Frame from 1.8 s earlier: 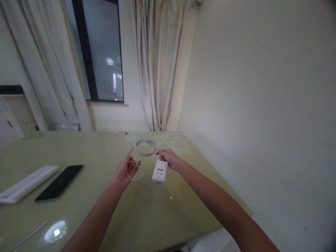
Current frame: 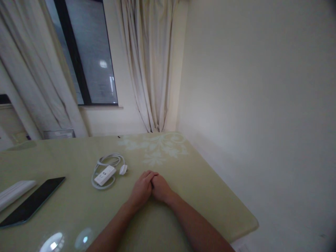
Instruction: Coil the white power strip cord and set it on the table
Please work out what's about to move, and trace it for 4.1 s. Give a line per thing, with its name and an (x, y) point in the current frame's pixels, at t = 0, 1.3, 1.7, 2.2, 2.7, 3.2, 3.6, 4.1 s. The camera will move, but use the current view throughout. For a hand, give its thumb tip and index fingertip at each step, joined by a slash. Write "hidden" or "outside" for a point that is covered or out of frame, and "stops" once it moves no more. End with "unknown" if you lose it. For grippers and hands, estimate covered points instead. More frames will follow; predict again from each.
white power strip with cord: (107, 174) (107, 174) (107, 174) (107, 174) (107, 174) (112, 172) (129, 177) (144, 181)
left hand: (150, 181)/(160, 175) (148, 187)/(159, 177) (147, 188)/(159, 177) (146, 187)/(159, 177) (133, 177)/(142, 162) (108, 166)/(97, 166) (127, 169)/(121, 162) (134, 166)/(134, 160)
right hand: (148, 187)/(145, 184) (145, 193)/(143, 191) (146, 193)/(143, 190) (146, 193)/(145, 191) (145, 193)/(148, 196) (143, 194)/(150, 197) (149, 170)/(152, 175) (150, 171)/(152, 168)

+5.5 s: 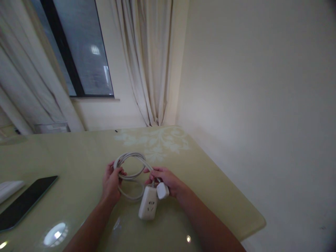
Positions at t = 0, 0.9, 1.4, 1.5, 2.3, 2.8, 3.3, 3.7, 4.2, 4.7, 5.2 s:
white power strip with cord: (143, 188) (146, 189) (149, 187) (146, 185) (140, 183) (141, 180) (140, 185) (140, 185) (140, 183) (147, 175) (141, 166)
left hand: (123, 167)/(118, 162) (146, 177)/(150, 174) (153, 179)/(149, 166) (149, 176)/(144, 165) (134, 169)/(132, 164) (125, 162)/(133, 162) (138, 167)/(142, 164) (146, 175)/(143, 170) (142, 169)/(143, 165) (128, 168)/(133, 165) (110, 160)/(107, 169)
right hand: (148, 171)/(145, 172) (152, 164)/(152, 162) (154, 166)/(153, 168) (151, 168)/(150, 170) (137, 208)/(137, 180) (149, 176)/(147, 169) (151, 170)/(146, 168) (143, 182)/(141, 172) (149, 173)/(152, 163) (164, 161)/(164, 160) (186, 148)/(186, 156)

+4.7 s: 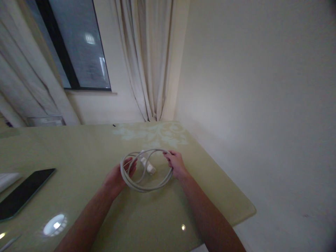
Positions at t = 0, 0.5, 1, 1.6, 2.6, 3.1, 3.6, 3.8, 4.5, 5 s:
white power strip with cord: (146, 168) (140, 159) (138, 163) (163, 165) (133, 162) (139, 157) (135, 155) (135, 156) (136, 153) (127, 157)
left hand: (127, 161)/(132, 158) (109, 153)/(105, 162) (109, 152)/(112, 155) (134, 162)/(139, 167) (107, 132)/(110, 126) (144, 139)/(147, 131) (138, 136)/(137, 135) (137, 132)/(136, 136) (127, 124)/(135, 131) (108, 129)/(109, 131)
right hand: (163, 155)/(163, 155) (184, 143)/(184, 151) (179, 146)/(180, 143) (160, 145)/(156, 149) (149, 125)/(146, 136) (139, 123)/(142, 142) (150, 136)/(140, 130) (152, 130)/(146, 132) (144, 138)/(146, 147) (150, 142)/(151, 146)

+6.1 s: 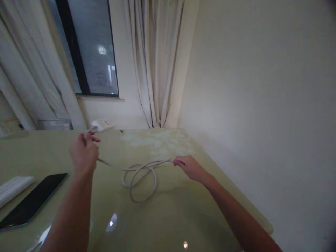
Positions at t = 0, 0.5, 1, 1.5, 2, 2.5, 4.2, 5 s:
white power strip with cord: (135, 168) (153, 151) (146, 148) (155, 150) (160, 158) (156, 155) (148, 156) (156, 158)
left hand: (93, 135)/(96, 136) (78, 131)/(83, 126) (115, 126)/(117, 124) (148, 135)/(150, 133) (155, 146)/(154, 142) (149, 140)/(148, 138) unknown
right hand: (175, 160)/(174, 167) (214, 142)/(215, 148) (169, 131)/(167, 127) (156, 143)/(159, 143) (155, 141)/(159, 140) (158, 138)/(160, 137) (214, 138)/(210, 137) (153, 140)/(149, 143)

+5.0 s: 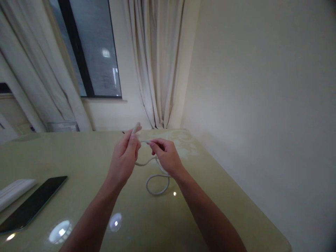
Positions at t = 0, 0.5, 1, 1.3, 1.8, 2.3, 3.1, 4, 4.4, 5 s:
white power strip with cord: (153, 162) (155, 167) (149, 168) (150, 170) (148, 168) (150, 169) (145, 163) (134, 143) (144, 149) (147, 161)
left hand: (139, 134)/(143, 129) (151, 145)/(155, 139) (147, 143)/(144, 146) (146, 142)/(147, 140) (131, 133)/(137, 140) (138, 138)/(144, 137) (128, 136)/(118, 132) (67, 122)/(57, 121) (92, 122)/(99, 115) (136, 142)/(136, 151)
right hand: (150, 143)/(147, 146) (155, 141)/(158, 138) (153, 146)/(156, 141) (156, 142)/(155, 146) (150, 145)/(153, 136) (162, 143)/(158, 141) (156, 143)/(151, 139) (185, 144)/(186, 146) (184, 131)/(182, 131) (164, 133)/(160, 131)

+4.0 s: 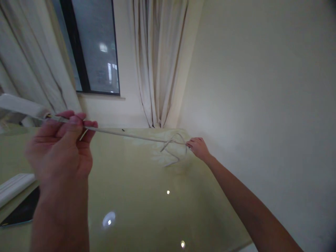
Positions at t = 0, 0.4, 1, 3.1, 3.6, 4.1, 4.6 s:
white power strip with cord: (142, 140) (151, 146) (154, 156) (137, 150) (153, 150) (153, 148) (151, 154)
left hand: (92, 118)/(85, 117) (111, 118)/(115, 113) (145, 139)/(144, 147) unknown
right hand: (185, 142)/(185, 145) (185, 131)/(183, 131) (169, 132)/(165, 129) (182, 134)/(182, 131) (172, 132)/(173, 128) (161, 144)/(161, 142) (159, 154)/(160, 154)

